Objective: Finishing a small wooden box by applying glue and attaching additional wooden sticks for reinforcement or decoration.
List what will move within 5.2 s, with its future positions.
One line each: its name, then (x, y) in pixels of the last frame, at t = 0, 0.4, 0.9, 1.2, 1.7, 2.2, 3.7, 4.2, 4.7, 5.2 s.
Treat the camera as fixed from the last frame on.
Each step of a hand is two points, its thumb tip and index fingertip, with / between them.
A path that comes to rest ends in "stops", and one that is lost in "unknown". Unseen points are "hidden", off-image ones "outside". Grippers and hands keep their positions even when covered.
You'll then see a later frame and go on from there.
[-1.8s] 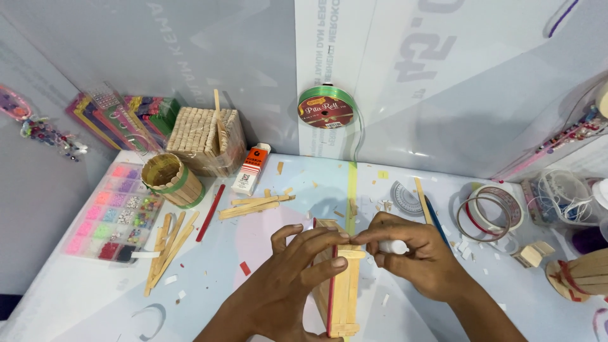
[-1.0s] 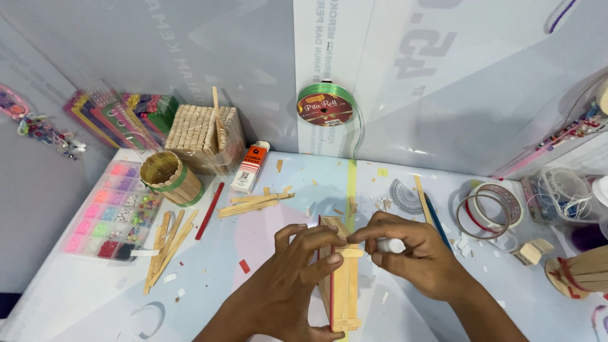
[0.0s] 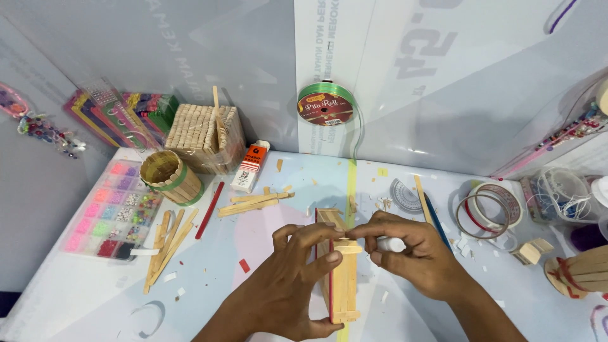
popsicle-stick box with red edge: (339, 268) (338, 269) (337, 268) (337, 268) (336, 267) (332, 259) (334, 250) (336, 248) (328, 245) (319, 231)
small white glue bottle: (391, 245) (393, 244) (397, 242) (397, 242) (398, 241) (387, 252) (394, 245) (395, 246) (394, 245) (382, 253)
left hand: (343, 320)/(340, 256) (345, 325)/(340, 259) (345, 322)/(339, 261) (343, 322)/(337, 261) (343, 321)/(337, 260) (346, 312)/(327, 249) (341, 295)/(344, 265) (350, 292)/(339, 257) (347, 299)/(305, 215) (340, 281)/(286, 193)
right hand: (370, 253)/(350, 234) (371, 252)/(350, 230) (375, 251)/(352, 225) (376, 250)/(352, 225) (375, 248)/(353, 224) (349, 258)/(348, 259) (353, 245)/(350, 251) (353, 243)/(351, 250) (354, 244)/(346, 242) (343, 256)/(339, 261)

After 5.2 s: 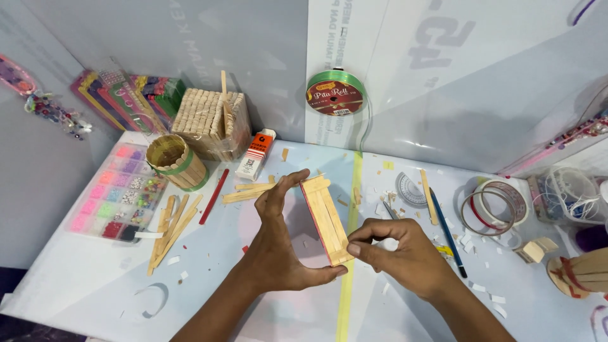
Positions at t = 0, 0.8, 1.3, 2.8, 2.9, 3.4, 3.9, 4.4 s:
popsicle-stick box with red edge: (325, 220) (317, 210) (339, 223) (346, 227) (346, 227) (349, 234) (354, 231) (355, 230)
small white glue bottle: (388, 245) (389, 238) (401, 239) (399, 230) stops
left hand: (345, 272)/(294, 181) (345, 258)/(278, 189) (359, 275)/(333, 242) (359, 310)/(344, 227) (359, 305)/(335, 221) (350, 198)/(372, 191) (355, 216)/(382, 196) (354, 216)/(385, 192)
right hand: (348, 247)/(344, 252) (351, 240)/(345, 236) (359, 237)/(355, 233) (358, 233)/(356, 233) (358, 233)/(358, 233) (360, 235)/(358, 235) (362, 237)/(355, 231) (364, 235)/(356, 230)

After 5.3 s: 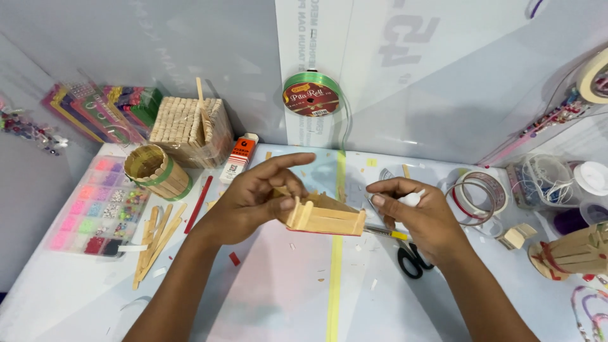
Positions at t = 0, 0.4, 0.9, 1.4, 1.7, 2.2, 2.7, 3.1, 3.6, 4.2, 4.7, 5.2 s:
popsicle-stick box with red edge: (322, 213) (316, 200) (330, 218) (334, 234) (331, 238) (327, 242) (325, 244) (328, 244) (330, 245) (328, 243) stops
small white glue bottle: (410, 199) (382, 217) (397, 210) (387, 215) (380, 215) (375, 216) (373, 217) (383, 213) (382, 224) (383, 214) (373, 207) (364, 207)
left hand: (294, 206)/(311, 156) (274, 205)/(266, 157) (313, 236)/(306, 192) (321, 279)/(318, 216) (323, 285)/(320, 210) (311, 268)/(319, 190) (320, 302)/(337, 184) (327, 299)/(337, 185) (337, 296)/(339, 212) (337, 291)/(330, 204) (339, 289)/(321, 190) (339, 290)/(321, 194)
right hand: (376, 201)/(370, 190) (348, 219)/(343, 205) (363, 203)/(356, 189) (355, 217)/(349, 195) (351, 218)/(344, 200) (348, 219)/(339, 203) (347, 220)/(339, 207) (355, 216)/(348, 196) (353, 230)/(344, 200) (364, 223)/(355, 199) (370, 219)/(358, 186) (364, 214)/(360, 195)

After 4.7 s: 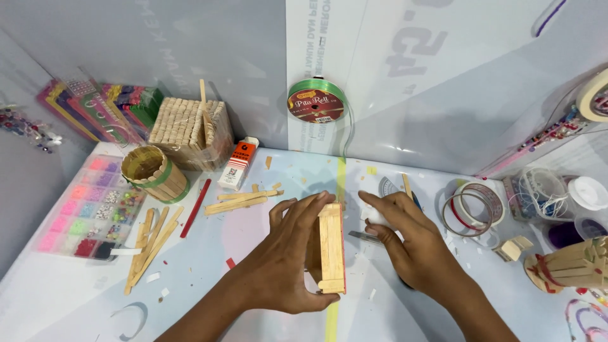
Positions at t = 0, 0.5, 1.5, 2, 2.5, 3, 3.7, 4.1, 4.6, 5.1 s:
small white glue bottle: (376, 217) (369, 216) (366, 217) (368, 216) (370, 215) (370, 215) (400, 207) (399, 198) (412, 190) (417, 191)
left hand: (340, 299)/(326, 199) (340, 300)/(326, 202) (340, 300)/(328, 201) (340, 299)/(326, 199) (339, 299)/(326, 199) (339, 301)/(327, 198) (340, 301)/(329, 203) (340, 302)/(332, 212) (342, 307)/(334, 223) (345, 310)/(336, 226)
right hand: (373, 228)/(362, 195) (368, 224)/(365, 204) (365, 226)/(363, 202) (367, 227)/(365, 204) (369, 227)/(367, 203) (368, 227)/(366, 204) (394, 213)/(394, 195) (400, 202)/(401, 187) (409, 200)/(411, 174) (412, 203)/(414, 173)

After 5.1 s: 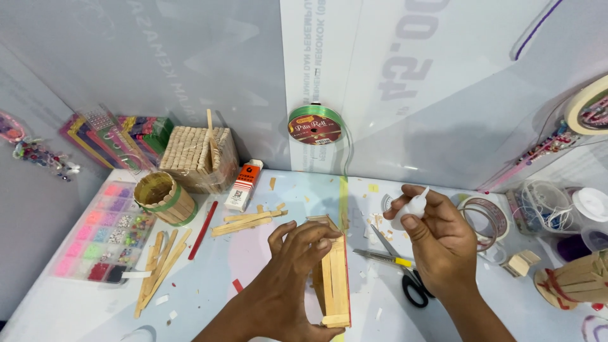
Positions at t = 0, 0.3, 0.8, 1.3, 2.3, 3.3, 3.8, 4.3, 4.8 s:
left hand: (347, 328)/(332, 245) (347, 326)/(332, 243) (346, 325)/(333, 247) (346, 326)/(335, 247) (346, 325)/(334, 248) (345, 325)/(335, 249) (345, 324)/(335, 249) (344, 320)/(331, 245) (343, 315)/(336, 246)

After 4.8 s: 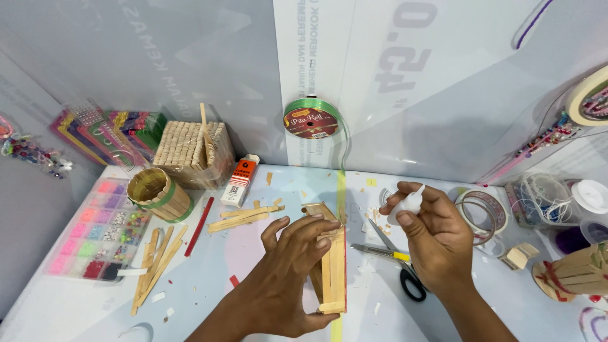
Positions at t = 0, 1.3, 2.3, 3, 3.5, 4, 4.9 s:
popsicle-stick box with red edge: (329, 260) (324, 248) (317, 248) (284, 241) (285, 246) (288, 252) (346, 246)
small white glue bottle: (409, 203) (379, 217) (353, 227) (339, 211) (324, 201) (318, 205) hidden
left hand: (340, 312)/(332, 242) (332, 304)/(331, 246) (318, 299)/(332, 233) (298, 290)/(279, 199) (298, 297)/(290, 200) (304, 300)/(295, 208) (303, 242)/(306, 212)
right hand: (402, 216)/(406, 189) (374, 225)/(371, 204) (342, 234)/(338, 221) (332, 217)/(335, 221) (316, 209)/(318, 204) (335, 210)/(344, 183) (380, 261)/(368, 230)

